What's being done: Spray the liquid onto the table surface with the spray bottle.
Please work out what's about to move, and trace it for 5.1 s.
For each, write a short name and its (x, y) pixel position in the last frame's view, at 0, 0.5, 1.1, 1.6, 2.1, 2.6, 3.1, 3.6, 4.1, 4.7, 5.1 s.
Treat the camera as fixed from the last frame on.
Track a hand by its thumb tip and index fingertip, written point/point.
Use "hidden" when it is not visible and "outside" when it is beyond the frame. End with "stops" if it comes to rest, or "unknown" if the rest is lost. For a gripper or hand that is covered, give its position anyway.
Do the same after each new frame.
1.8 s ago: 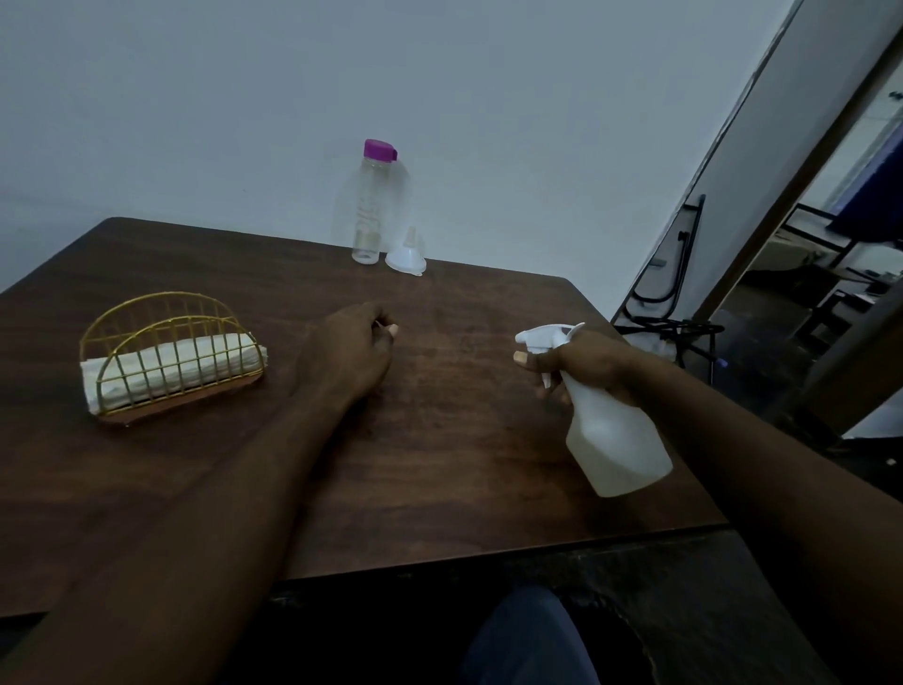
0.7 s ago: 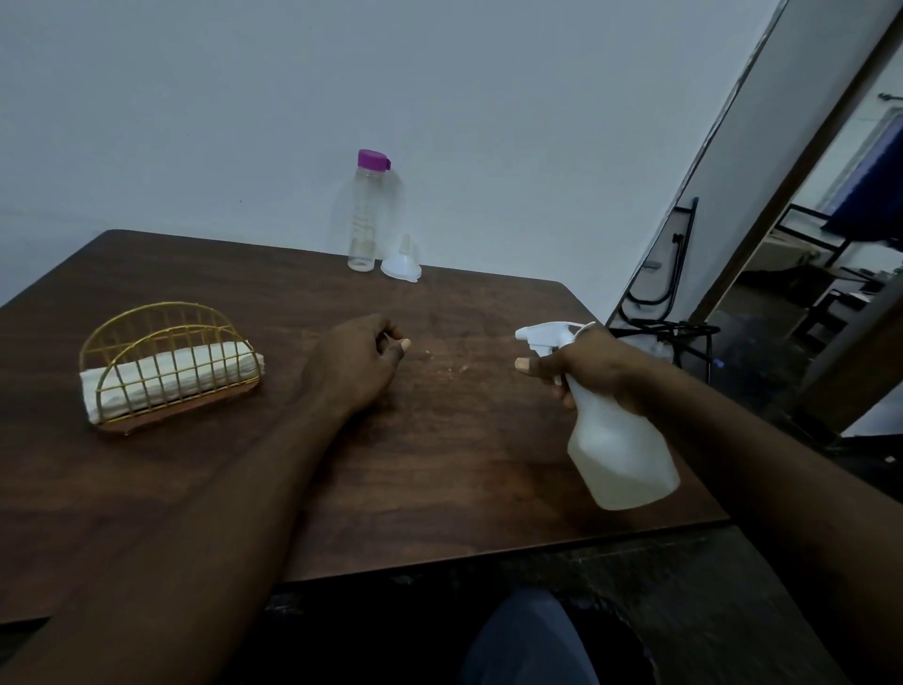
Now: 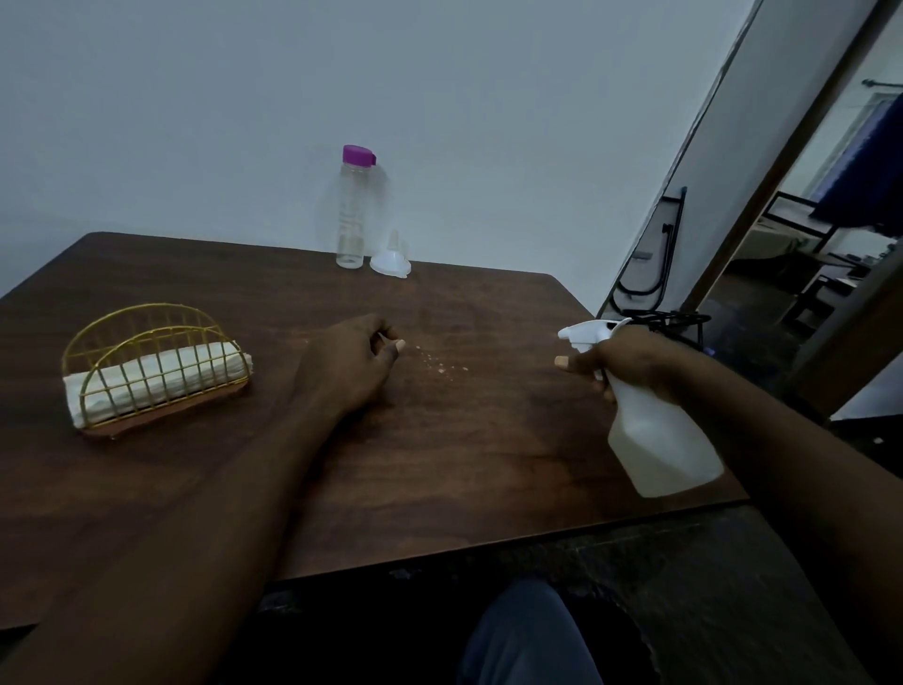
white spray bottle: (650, 418) (621, 432) (653, 461) (613, 412) (514, 328) (520, 330) (489, 270) (461, 249) (453, 234) stops
left hand: (398, 338)/(393, 340) (397, 340)/(393, 339) (385, 336)/(386, 333) (387, 337)/(389, 333) (386, 338)/(386, 329) (399, 344)/(398, 332) (428, 315)/(422, 296) (457, 273)/(439, 247) (448, 266)/(431, 236) (398, 275)/(401, 265) (256, 306)/(264, 287)
right hand: (557, 363)/(559, 340) (525, 370)/(519, 339) (541, 419)/(527, 391) (534, 351)/(524, 320) (494, 252)/(498, 254) (504, 302)/(516, 311) (479, 239)/(483, 249) (450, 238)/(460, 227) (450, 236)/(462, 230) (407, 284)/(407, 284) (279, 314)/(275, 318)

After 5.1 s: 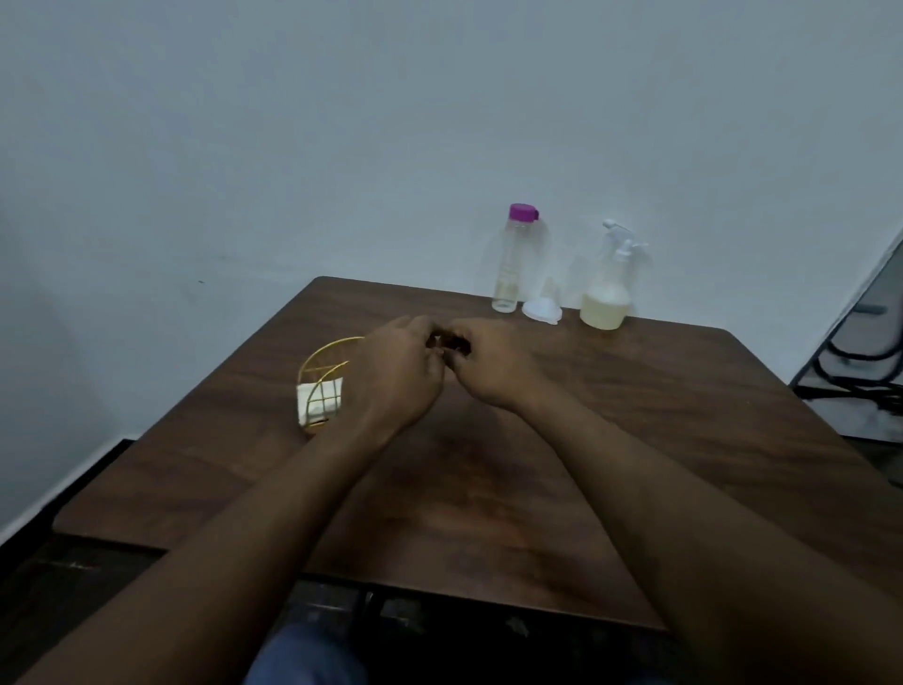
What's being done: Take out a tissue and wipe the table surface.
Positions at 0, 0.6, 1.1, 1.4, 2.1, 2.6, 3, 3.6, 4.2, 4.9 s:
single white tissue: hidden hidden (404, 366) (476, 355) (658, 471) (641, 492) (683, 465) (646, 411) (532, 353) (630, 357)
left hand: (431, 347)/(438, 331) (344, 362)/(346, 349) (342, 365)/(354, 344) (405, 369)/(414, 336) (582, 447)/(594, 460) (543, 403)/(544, 399) (541, 388)/(530, 365) (508, 356)/(483, 340) (500, 327)/(488, 323) (512, 342)/(492, 336)
right hand: (445, 354)/(442, 357) (415, 385)/(396, 386) (432, 344)/(432, 348) (505, 331)/(509, 324) (684, 431)/(667, 414) (602, 488)/(626, 452) (608, 462)/(648, 431) (587, 400)/(629, 390) (486, 376)/(484, 352) (583, 348)/(606, 342)

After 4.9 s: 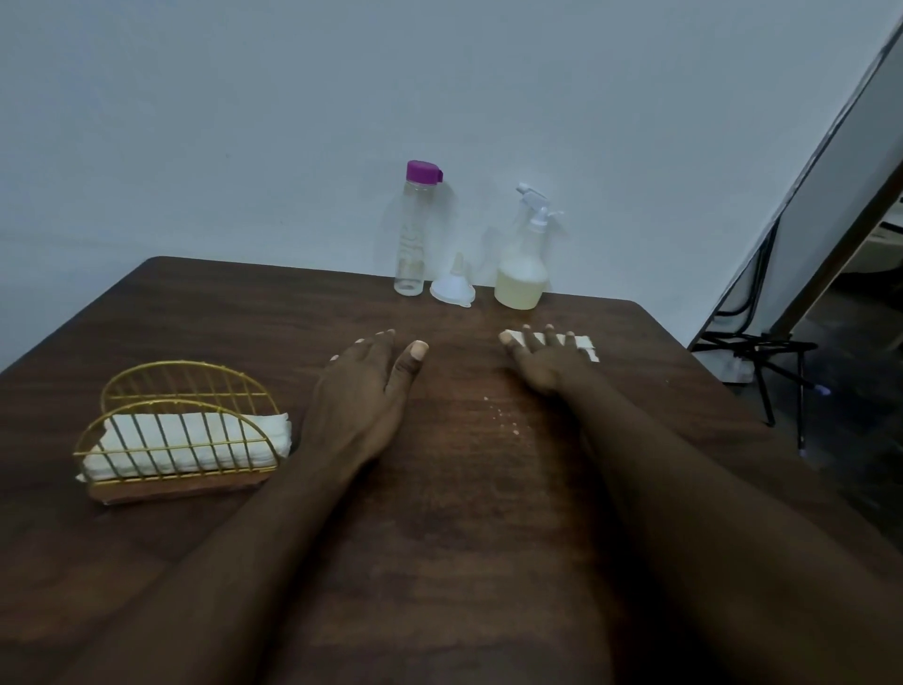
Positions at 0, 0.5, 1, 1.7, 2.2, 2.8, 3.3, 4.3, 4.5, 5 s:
single white tissue: (553, 342) (459, 340) (562, 352) (466, 394) (598, 400) (423, 425) (652, 434) (444, 504) (557, 486) (744, 528)
left hand: (419, 345)/(394, 333) (410, 345)/(388, 334) (422, 347)/(401, 336) (399, 333)/(387, 319) (405, 334)/(399, 317) (398, 337)/(415, 348) (408, 343)/(408, 399) (433, 378)/(435, 394) (482, 405)/(467, 423) (523, 444)/(501, 412)
right hand: (504, 336)/(526, 325) (421, 361)/(419, 333) (515, 350)/(530, 335) (435, 409)/(429, 378) (555, 396)/(563, 376) (380, 454)/(374, 415) (617, 435)/(610, 408) (401, 558)/(389, 484) (520, 515)/(509, 459) (705, 545)/(679, 484)

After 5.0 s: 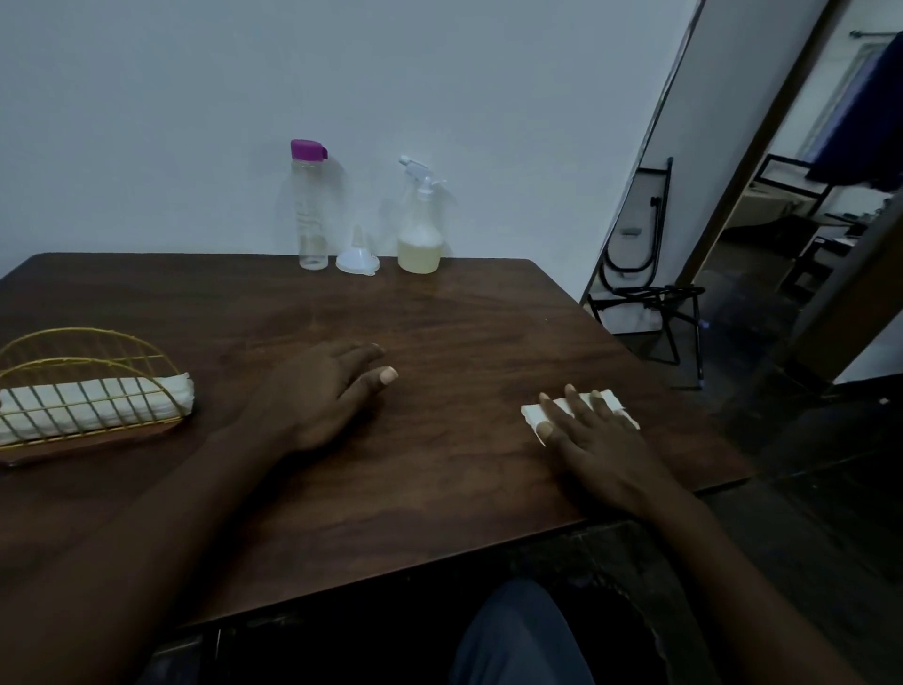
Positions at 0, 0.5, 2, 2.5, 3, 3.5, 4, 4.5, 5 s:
single white tissue: (578, 412) (518, 317) (464, 430) (330, 431) (341, 427) (280, 376) (276, 311) (265, 420) (342, 469)
left hand: (387, 364)/(384, 350) (407, 366)/(392, 345) (268, 439)/(250, 415) (254, 449)/(251, 423) (316, 460)/(316, 414) (283, 411)/(262, 417) (253, 339)/(241, 339) (235, 469)/(234, 453) (324, 515)/(342, 456)
right hand: (545, 426)/(540, 392) (475, 315)/(493, 305) (397, 490)/(431, 418) (300, 464)/(337, 410) (332, 452)/(353, 412) (283, 410)/(270, 384) (283, 351)/(285, 329) (258, 470)/(250, 432) (345, 531)/(356, 467)

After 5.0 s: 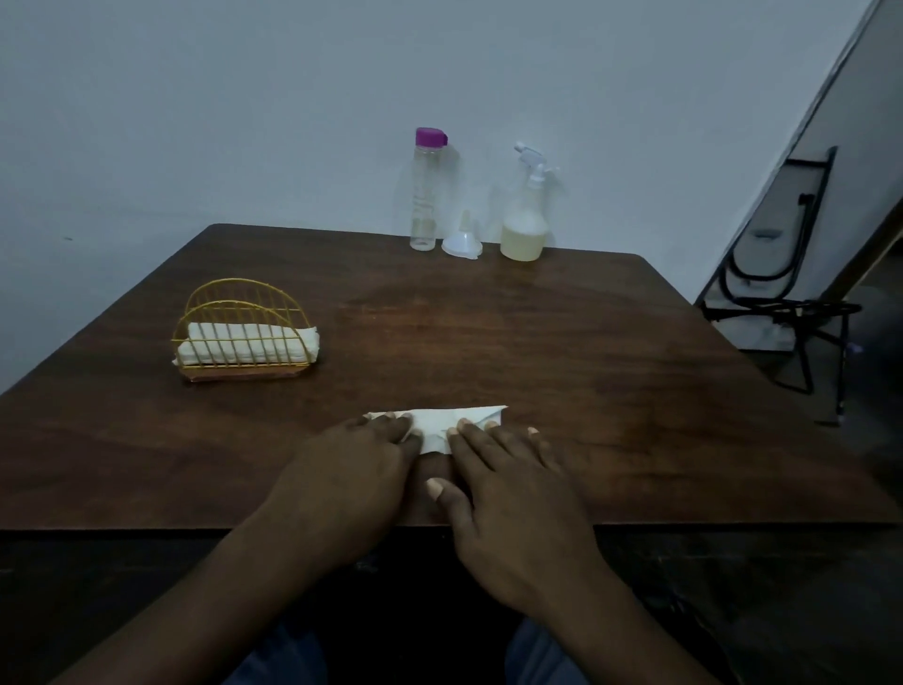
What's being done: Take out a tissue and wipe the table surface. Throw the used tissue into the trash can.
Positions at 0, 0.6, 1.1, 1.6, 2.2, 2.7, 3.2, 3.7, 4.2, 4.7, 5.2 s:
single white tissue: (436, 427) (673, 434) (503, 456) (385, 467) (607, 465) (643, 429) (648, 387) (679, 467) (684, 515) outside (751, 644)
left hand: (418, 464)/(436, 417) (656, 454)/(650, 443) (447, 507)/(488, 455) (307, 548)/(349, 493) (587, 502)/(586, 457) (584, 426)/(606, 418) (569, 391)/(575, 377) (627, 455)/(635, 435) (640, 554)/(632, 513) (773, 629)/(731, 623) (767, 614)/(755, 616)
right hand: (436, 478)/(447, 429) (697, 449)/(703, 419) (486, 508)/(515, 431) (330, 570)/(403, 444) (591, 533)/(619, 440) (584, 464)/(612, 402) (598, 398)/(631, 369) (630, 510)/(640, 435) (671, 589)/(671, 498) (777, 666)/(769, 610) (747, 656)/(751, 654)

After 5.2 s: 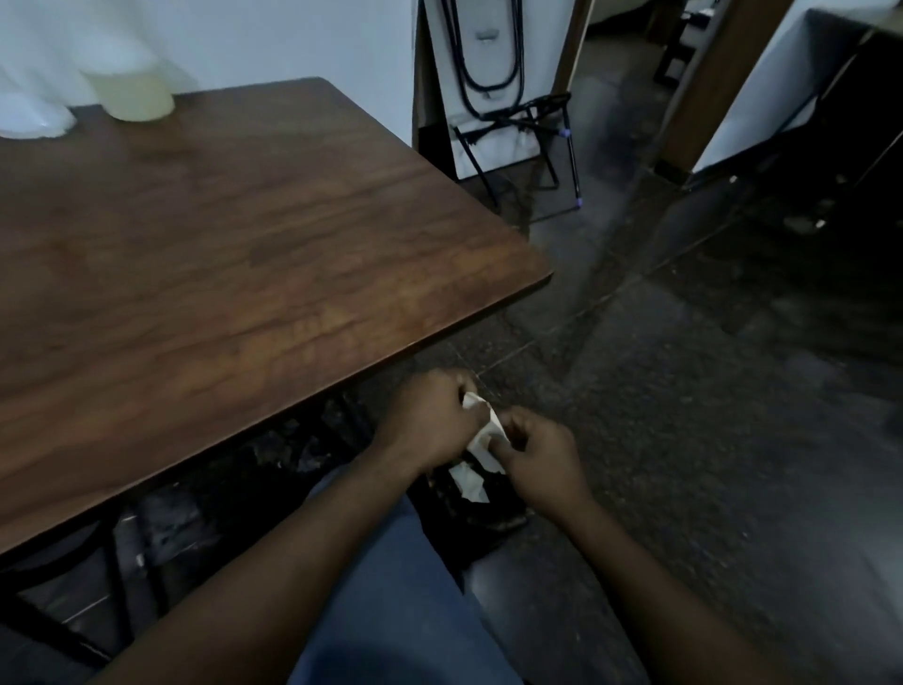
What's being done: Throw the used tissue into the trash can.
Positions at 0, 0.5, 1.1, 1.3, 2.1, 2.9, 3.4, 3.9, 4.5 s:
single white tissue: (484, 431) (495, 439) (490, 452) (488, 458) hidden hidden hidden hidden hidden
left hand: (484, 403)/(476, 410) (466, 414)/(466, 412) (461, 433)/(461, 427) (458, 430)/(453, 416) (474, 455)/(477, 426) (4, 311)/(71, 273) outside outside outside
right hand: (489, 439)/(491, 436) (511, 444)/(511, 439) (505, 462)/(507, 458) (510, 453)/(520, 463) (491, 436)/(488, 438) (100, 292)/(113, 294) outside outside outside

